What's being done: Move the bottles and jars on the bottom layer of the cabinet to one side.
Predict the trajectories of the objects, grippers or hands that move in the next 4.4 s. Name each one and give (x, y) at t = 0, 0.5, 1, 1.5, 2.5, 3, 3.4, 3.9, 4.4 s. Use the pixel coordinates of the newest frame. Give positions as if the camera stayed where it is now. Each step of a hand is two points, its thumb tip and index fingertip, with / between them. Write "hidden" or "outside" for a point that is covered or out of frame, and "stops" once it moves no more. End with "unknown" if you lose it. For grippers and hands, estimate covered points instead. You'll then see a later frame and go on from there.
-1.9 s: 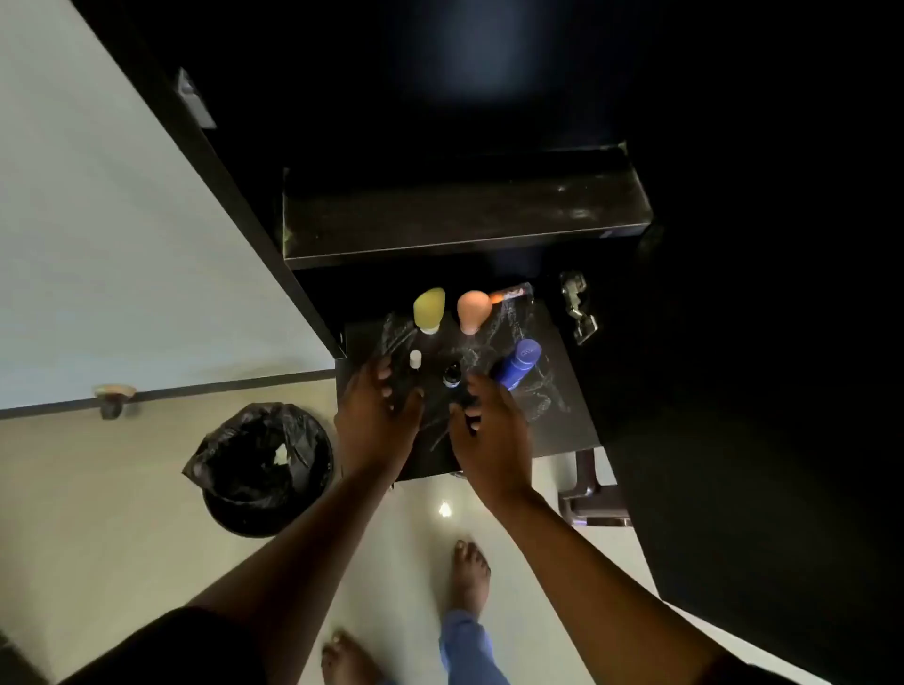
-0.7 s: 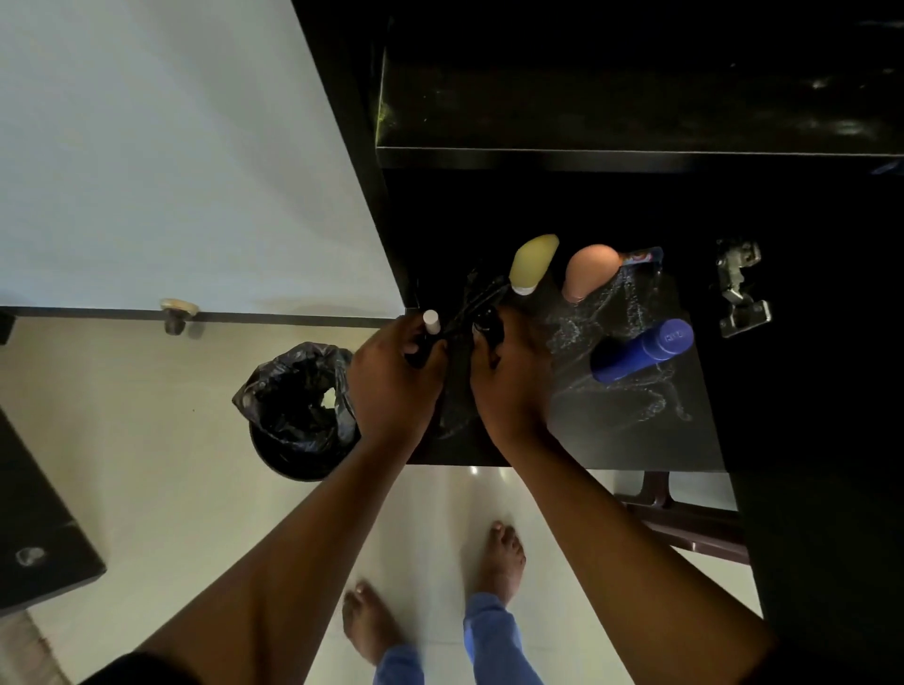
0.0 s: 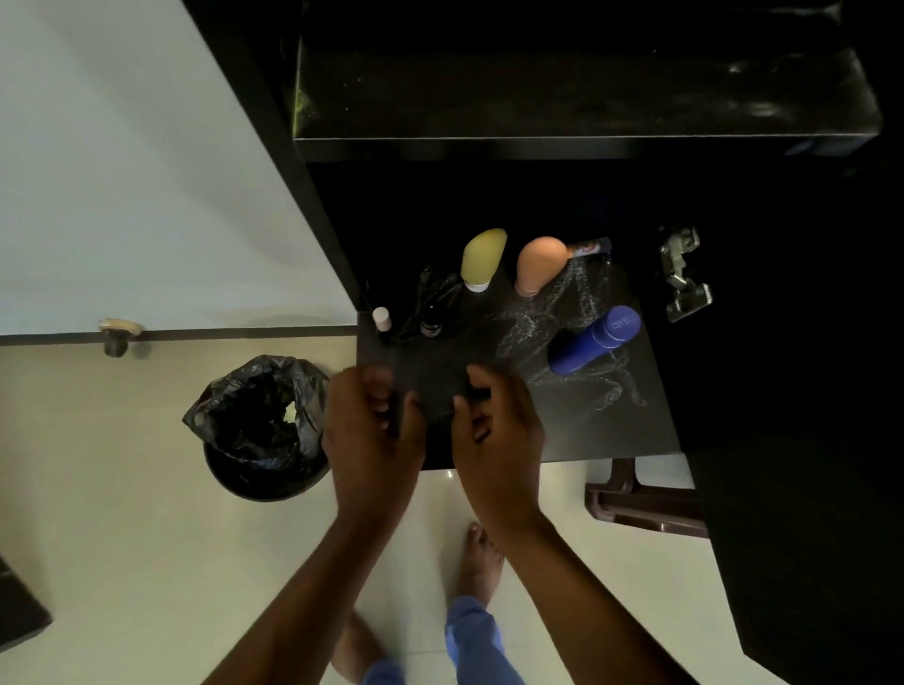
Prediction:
peach cosmetic tube: (540, 266) (522, 294) (500, 328) (474, 370) (386, 366) (383, 370) stops
blue lotion bottle: (596, 339) (594, 341) (589, 344) (536, 365) (435, 354) stops
yellow cosmetic tube: (483, 260) (483, 260) (483, 260) (483, 260) (483, 260) (483, 260) (512, 258) (554, 256) (512, 418)
small orange lip balm stick: (588, 249) (588, 249) (588, 249) (588, 249) (588, 249) (588, 249) (566, 248) (577, 302) (558, 395)
left hand: (409, 402)/(389, 385) (599, 263)/(599, 231) (565, 263)/(562, 264) (482, 380)/(487, 366) (398, 385)/(379, 326) (503, 285)/(496, 206) (506, 229)/(498, 217) (536, 239)/(540, 222) (502, 431)/(514, 397)
right hand: (463, 397)/(471, 370) (546, 358)/(609, 327) (547, 353)/(590, 337) (493, 381)/(537, 348) (415, 394)/(464, 342) (554, 303)/(563, 266) (571, 271)/(574, 274) (585, 293)/(592, 284) (535, 409)/(536, 372)

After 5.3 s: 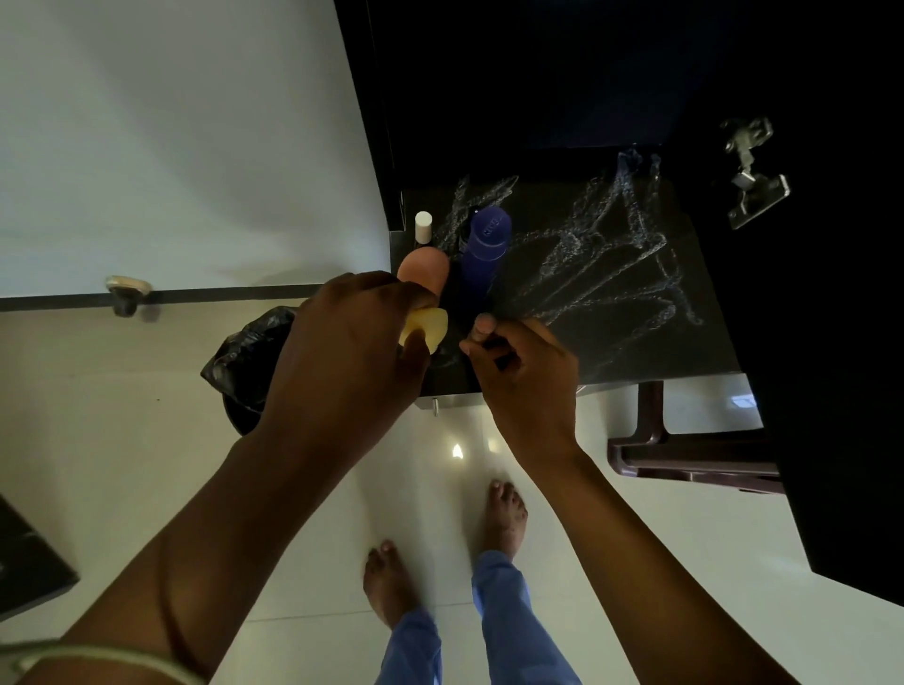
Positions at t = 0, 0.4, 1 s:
left hand: (423, 337)/(428, 303) (425, 333)/(425, 292) (409, 346)/(401, 278)
right hand: (471, 336)/(480, 332) (469, 337)/(483, 330) (502, 364)/(518, 319)

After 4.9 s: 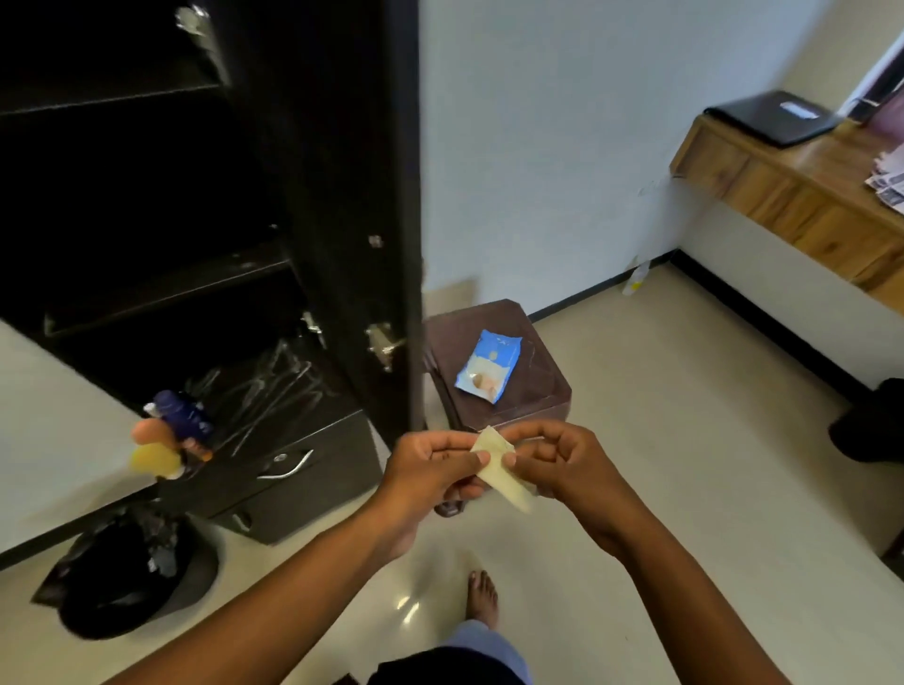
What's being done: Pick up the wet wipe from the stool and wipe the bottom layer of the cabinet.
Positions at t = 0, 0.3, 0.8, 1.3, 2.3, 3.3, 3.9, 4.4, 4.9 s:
white folded wet wipe: (503, 468) (338, 493) (223, 414) (272, 365) (295, 358) (277, 343) (288, 325) (282, 332) (288, 352)
left hand: (487, 457)/(491, 449) (314, 479)/(317, 472) (214, 413)/(218, 410) (245, 382)/(254, 380) (291, 454)/(249, 416) (288, 455)/(248, 423) (287, 440)/(246, 405) (289, 450)/(249, 415) (291, 460)/(251, 423)
right hand: (505, 459)/(501, 440) (352, 480)/(353, 468) (234, 458)/(218, 426) (276, 366)/(268, 362) (290, 383)/(296, 366) (258, 376)/(277, 350) (261, 356)/(290, 332) (267, 361)/(284, 335) (279, 377)/(289, 354)

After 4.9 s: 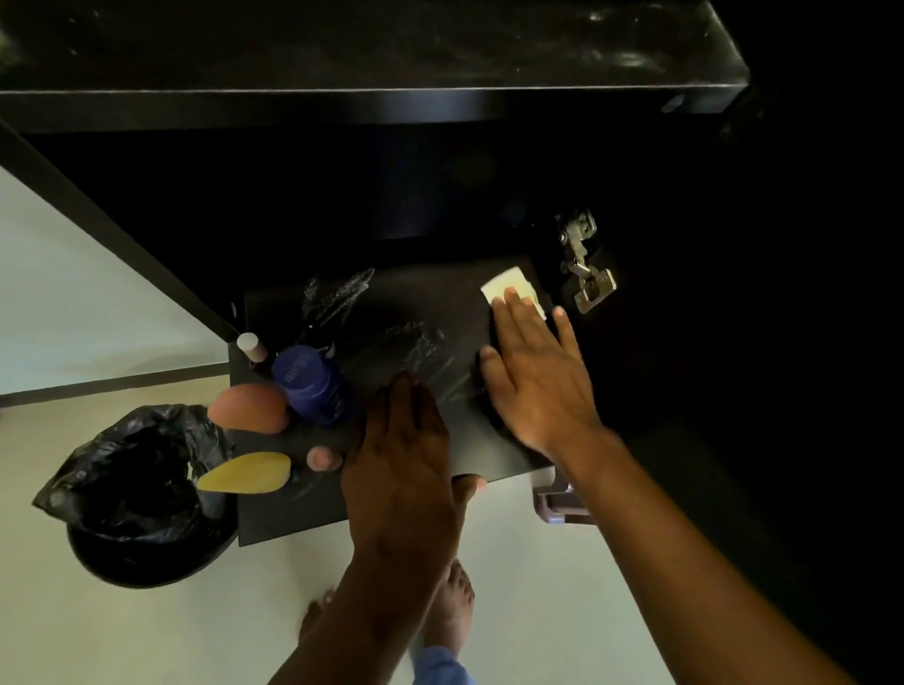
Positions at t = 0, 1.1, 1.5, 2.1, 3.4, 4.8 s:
white folded wet wipe: (511, 294) (547, 336) (567, 393) (458, 376) (401, 245) (534, 366)
left hand: (480, 514)/(413, 410) (477, 500)/(415, 398) (482, 499)/(414, 393) (482, 559)/(417, 447) (454, 560)/(401, 465) (437, 602)/(390, 495)
right hand: (489, 343)/(502, 294) (503, 388)/(535, 338) (527, 457)/(547, 400) (462, 446)/(448, 400) (397, 285)/(388, 244) (515, 428)/(520, 378)

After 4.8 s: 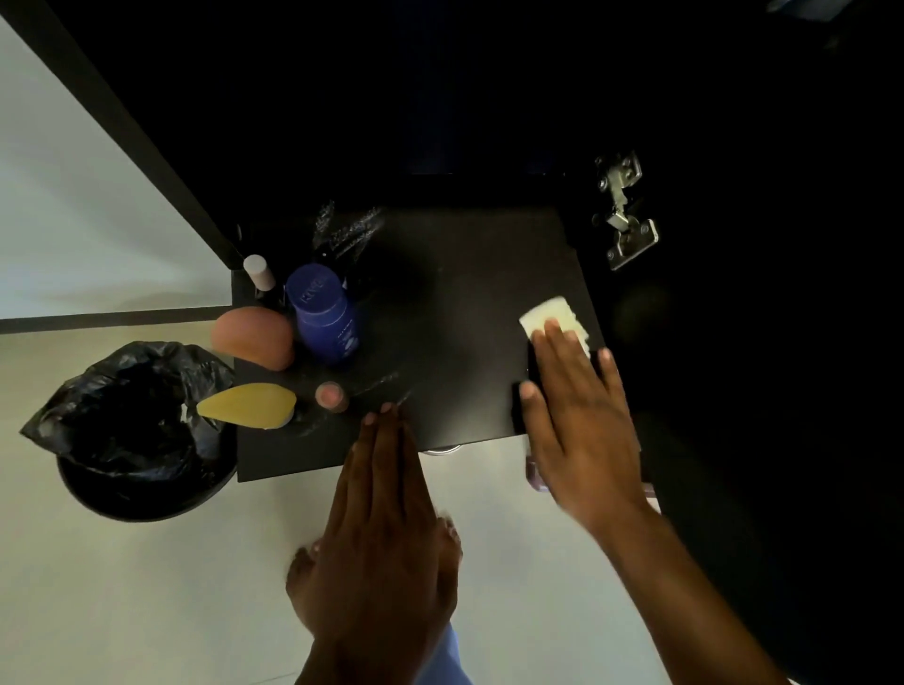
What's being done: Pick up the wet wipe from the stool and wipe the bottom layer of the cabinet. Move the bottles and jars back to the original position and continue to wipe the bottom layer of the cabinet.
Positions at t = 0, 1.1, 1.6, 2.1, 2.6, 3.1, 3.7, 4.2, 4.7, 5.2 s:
yellow cosmetic tube: (249, 405) (249, 405) (249, 405) (249, 405) (261, 411) (415, 394) (512, 184) (509, 175) stops
small orange lip balm stick: (332, 397) (332, 397) (332, 397) (332, 397) (335, 403) (498, 329) (550, 197) stops
white folded wet wipe: (554, 323) (430, 280) (394, 407) (375, 414) stops
left hand: (436, 552)/(394, 443) (427, 534)/(391, 442) (300, 532)/(314, 493) (291, 445)/(224, 394) (285, 445)/(244, 413) (431, 427)/(403, 385) (507, 209)/(485, 198) (497, 221)/(479, 196) (253, 452)/(243, 447) (279, 353)/(246, 324)
right hand: (531, 385)/(539, 334) (429, 351)/(421, 297) (397, 487)/(384, 422) (308, 421)/(334, 383) (328, 407)/(335, 391) (480, 342)/(489, 328) (545, 203)/(556, 195) (533, 243)/(566, 203) (373, 358)/(404, 294) (297, 359)/(338, 295)

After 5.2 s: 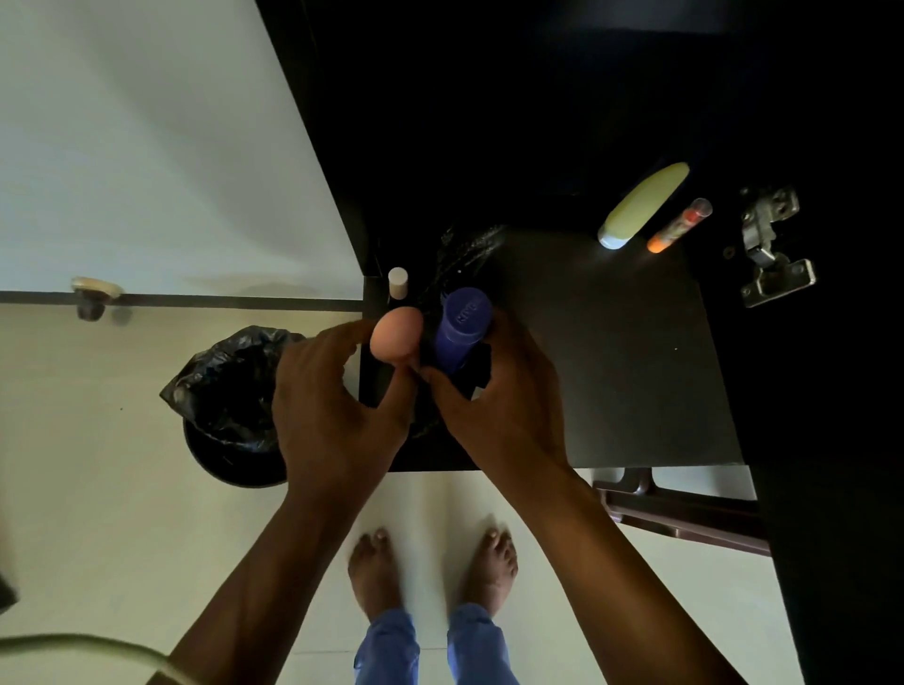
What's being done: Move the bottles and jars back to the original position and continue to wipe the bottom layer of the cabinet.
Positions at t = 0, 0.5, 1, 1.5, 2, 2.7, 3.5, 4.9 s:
white-capped nail polish bottle: (398, 287) (398, 287) (398, 287) (398, 287) (395, 291) (606, 291) (630, 302) (630, 302)
small dark bottle with black cap: (457, 290) (457, 290) (457, 290) (457, 290) (456, 286) (688, 323) (683, 312) (683, 312)
peach cosmetic tube: (397, 336) (560, 315) (642, 251) stops
blue lotion bottle: (460, 329) (665, 294) (716, 250) stops
white folded wet wipe: (482, 427) (482, 427) (482, 427) (482, 427) (482, 427) (482, 427) (509, 448) (518, 318)
left hand: (408, 361)/(379, 330) (568, 340)/(538, 320) (650, 269)/(615, 245) (565, 338)/(566, 306) (418, 297)/(385, 265) (619, 301)/(610, 280) (544, 315)/(543, 284) (408, 430)/(392, 366)
right hand: (420, 367)/(462, 310) (586, 324)/(644, 296) (646, 275)/(712, 253) (628, 358)/(678, 342) (435, 305)/(469, 249) (658, 322)/(692, 299) (525, 485)/(529, 432) (489, 375)/(519, 331)

